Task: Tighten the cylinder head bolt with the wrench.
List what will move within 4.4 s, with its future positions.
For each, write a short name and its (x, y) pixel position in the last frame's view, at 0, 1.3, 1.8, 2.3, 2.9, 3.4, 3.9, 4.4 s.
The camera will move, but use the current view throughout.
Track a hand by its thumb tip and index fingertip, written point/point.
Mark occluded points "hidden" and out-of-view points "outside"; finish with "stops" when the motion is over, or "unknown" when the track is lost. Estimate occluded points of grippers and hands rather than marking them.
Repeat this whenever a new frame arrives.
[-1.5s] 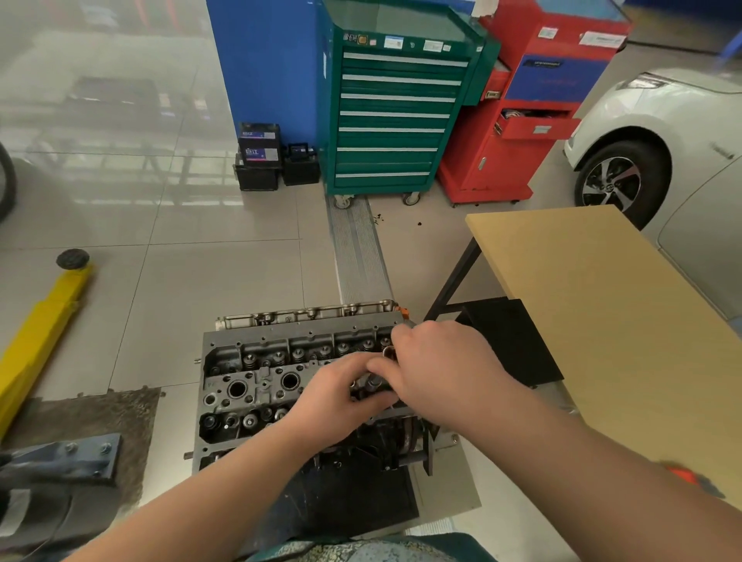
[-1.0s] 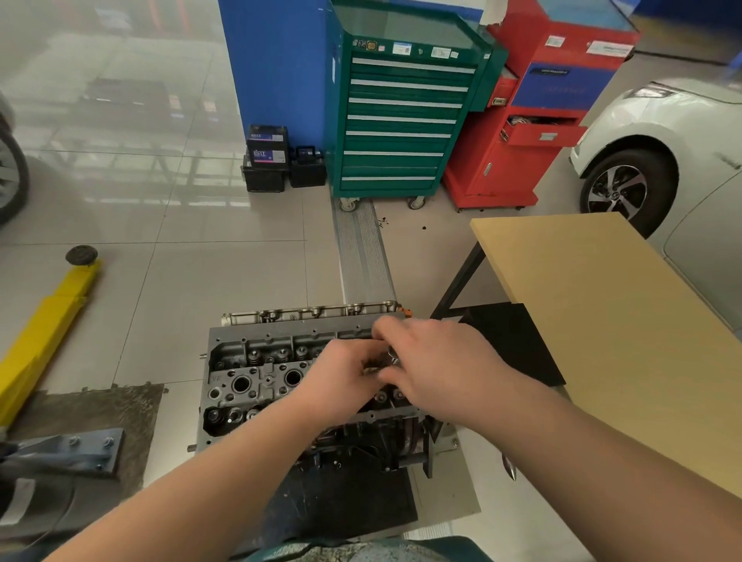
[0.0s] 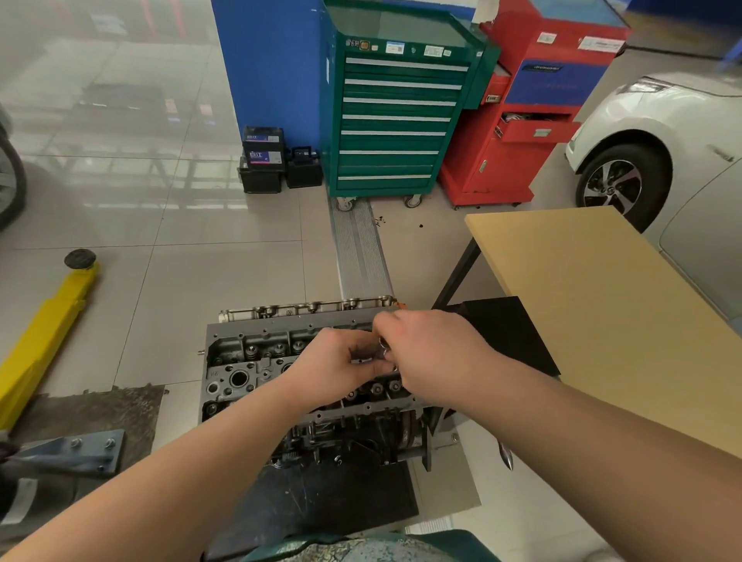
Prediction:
steel socket bit extension: (384, 350) (374, 347) (369, 344) (374, 343) (377, 353) (377, 353) (375, 356) hidden
left hand: (392, 361)/(390, 356) (386, 361)/(386, 358) (386, 362)/(388, 360) (384, 362)/(383, 352) (373, 366)/(379, 369) (374, 364)/(374, 361) (381, 368)/(385, 361) (376, 366)/(379, 362)
right hand: (383, 352)/(381, 331) (378, 354)/(371, 331) (366, 344)/(376, 329) (363, 339)/(393, 329) (363, 363)/(374, 334) (380, 359)/(375, 336) (386, 353)/(376, 331) (376, 348)/(378, 330)

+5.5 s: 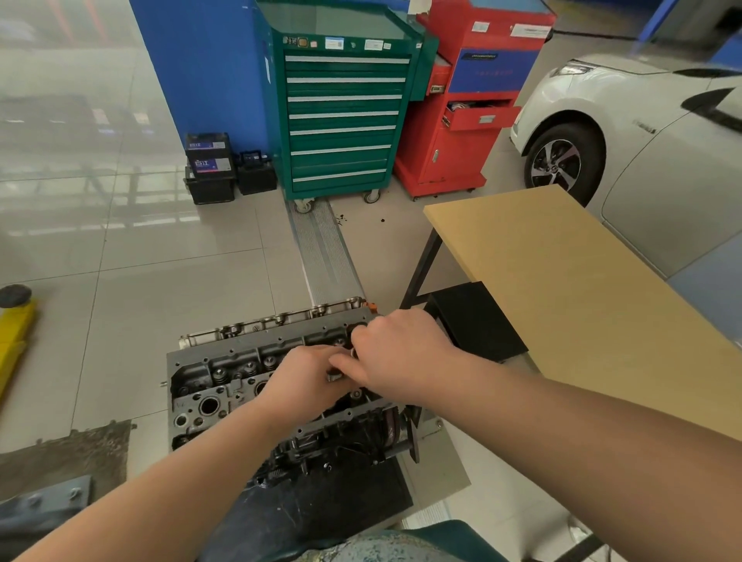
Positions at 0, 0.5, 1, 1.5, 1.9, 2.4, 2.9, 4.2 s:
left hand: (353, 377)/(353, 373) (350, 377)/(350, 377) (349, 375)/(357, 370) (350, 383)/(357, 378) (358, 380)/(369, 366) (355, 371)/(354, 368) (353, 373)/(361, 374) (361, 373)/(361, 351)
right hand: (329, 354)/(364, 347) (326, 357)/(363, 341) (323, 363)/(361, 337) (338, 349)/(352, 351) (332, 349)/(369, 338) (331, 362)/(358, 331) (331, 363)/(350, 339) (332, 341)/(363, 329)

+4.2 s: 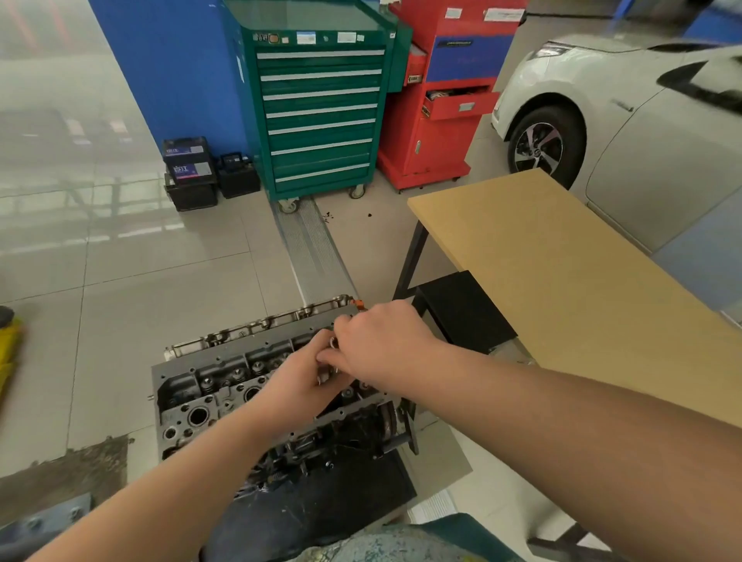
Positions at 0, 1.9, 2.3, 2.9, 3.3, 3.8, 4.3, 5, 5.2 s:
steel socket bit extension: (333, 348) hidden hidden hidden (337, 350) (315, 348) (282, 349) (316, 348) (329, 350)
ratchet wrench with black and red handle: hidden hidden (621, 457) (621, 457) (621, 457) outside outside outside outside
left hand: (348, 372)/(346, 350) (347, 390)/(354, 382) (353, 366)/(367, 364) (365, 367)/(367, 359) (377, 356)/(349, 381) (354, 341)/(338, 349) (315, 340)/(306, 353) (347, 341)/(351, 356) (359, 344)/(349, 360)
right hand: (314, 343)/(346, 328) (319, 356)/(342, 346) (351, 380)/(323, 339) (319, 337)/(360, 348) (463, 395)/(473, 408) (664, 452)/(665, 435) (666, 453)/(660, 439) (546, 398)/(544, 424) (469, 357)/(465, 379)

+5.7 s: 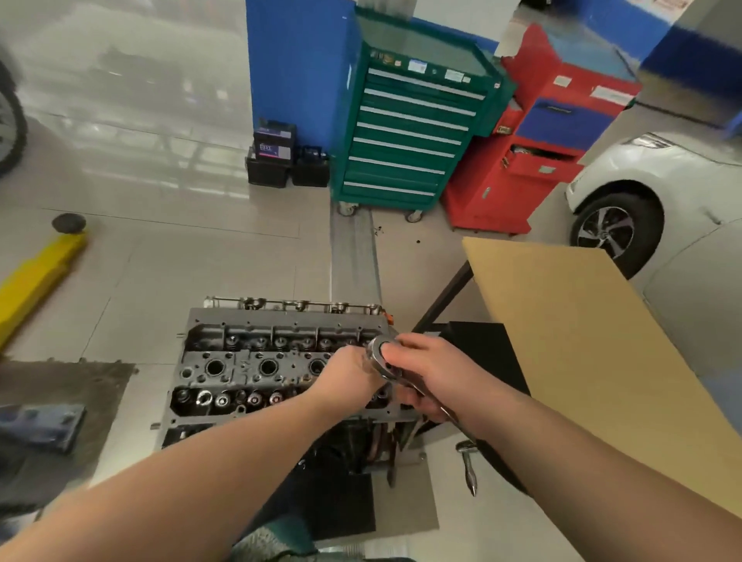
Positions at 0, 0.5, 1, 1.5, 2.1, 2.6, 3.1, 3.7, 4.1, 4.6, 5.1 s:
ratchet wrench with black and red handle: (450, 415) (214, 209) (153, 220) hidden hidden (389, 461) (401, 378) (435, 350) (535, 372) (537, 364) (568, 397)
left hand: (386, 367)/(379, 382) (396, 372)/(389, 380) (394, 361)/(392, 369) (365, 375)/(367, 379) (373, 374)/(374, 388) (394, 375)/(399, 364) (388, 380)/(391, 373) (391, 368)/(386, 371) (387, 374)/(390, 352) (366, 292)/(387, 326) (411, 298)/(398, 338)
right hand: (383, 345)/(377, 360) (372, 338)/(393, 356) (367, 327)/(372, 355) (366, 406)/(362, 399) (358, 376)/(356, 363) (382, 355)/(367, 339) (382, 341)/(391, 362) (374, 372)/(391, 360) (387, 362)/(392, 331) (387, 354)/(398, 335) (424, 371)/(432, 348)

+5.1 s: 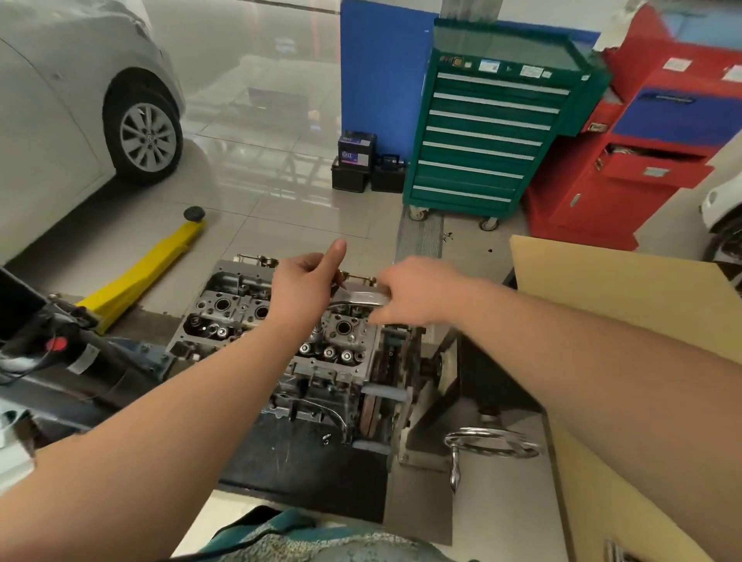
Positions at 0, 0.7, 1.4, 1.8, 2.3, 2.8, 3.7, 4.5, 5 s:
steel socket bit extension: hidden hidden hidden hidden (309, 319) (309, 289) (246, 289) (249, 303) hidden
ratchet wrench with black and red handle: (387, 300) (401, 304) (394, 331) (375, 356) (362, 347) (372, 310) (298, 291) (312, 258) (317, 252)
left hand: (341, 239)/(340, 282) (358, 267)/(331, 300) (349, 279)/(330, 302) (344, 286)/(329, 301) (291, 286)/(297, 271) (322, 303)/(330, 293) (270, 307)/(272, 301) (247, 294)/(247, 261) (287, 225)/(273, 270)
right hand: (361, 318)/(382, 303) (410, 329)/(413, 341) (394, 359)/(402, 361) (365, 380)/(370, 382) (366, 379)/(368, 361) (386, 340)/(383, 335) (314, 315)/(311, 314) (336, 254)/(321, 241) (333, 255)/(333, 246)

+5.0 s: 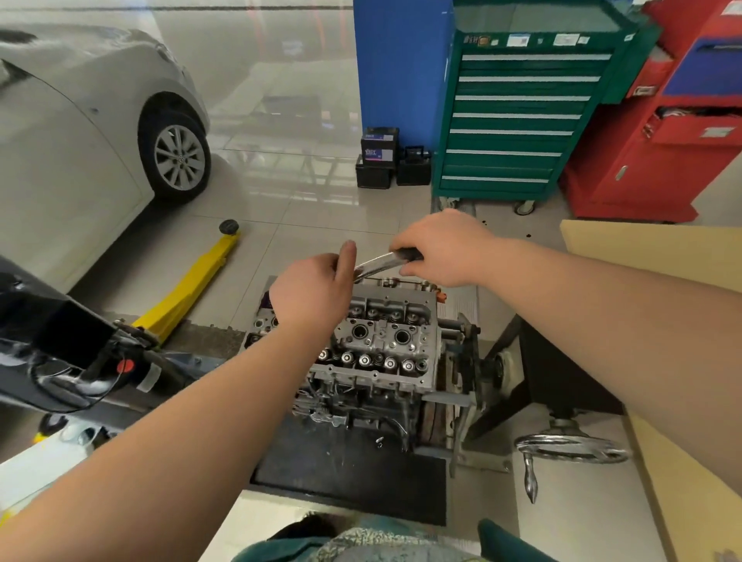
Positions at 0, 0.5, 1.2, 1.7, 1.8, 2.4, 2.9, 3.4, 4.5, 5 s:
ratchet wrench with black and red handle: (378, 265) (407, 300) (389, 353) (362, 372) (358, 375) (324, 391) (318, 382) (320, 383) (320, 396) (290, 392)
left hand: (348, 241)/(336, 288) (368, 267)/(347, 303) (359, 284)/(339, 311) (353, 297)/(327, 314) (353, 297)/(328, 316) (344, 310)/(315, 321) (333, 310)/(306, 320) (338, 312)/(306, 319) (350, 284)/(332, 306) (350, 296)/(329, 312)
right hand: (394, 267)/(393, 257) (418, 315)/(415, 323) (387, 391)/(388, 383) (347, 414)/(350, 407) (340, 416)/(344, 407) (298, 426)/(301, 419) (293, 407)/(298, 413) (289, 380)/(279, 389) (283, 409)/(311, 460) (252, 401)/(260, 455)

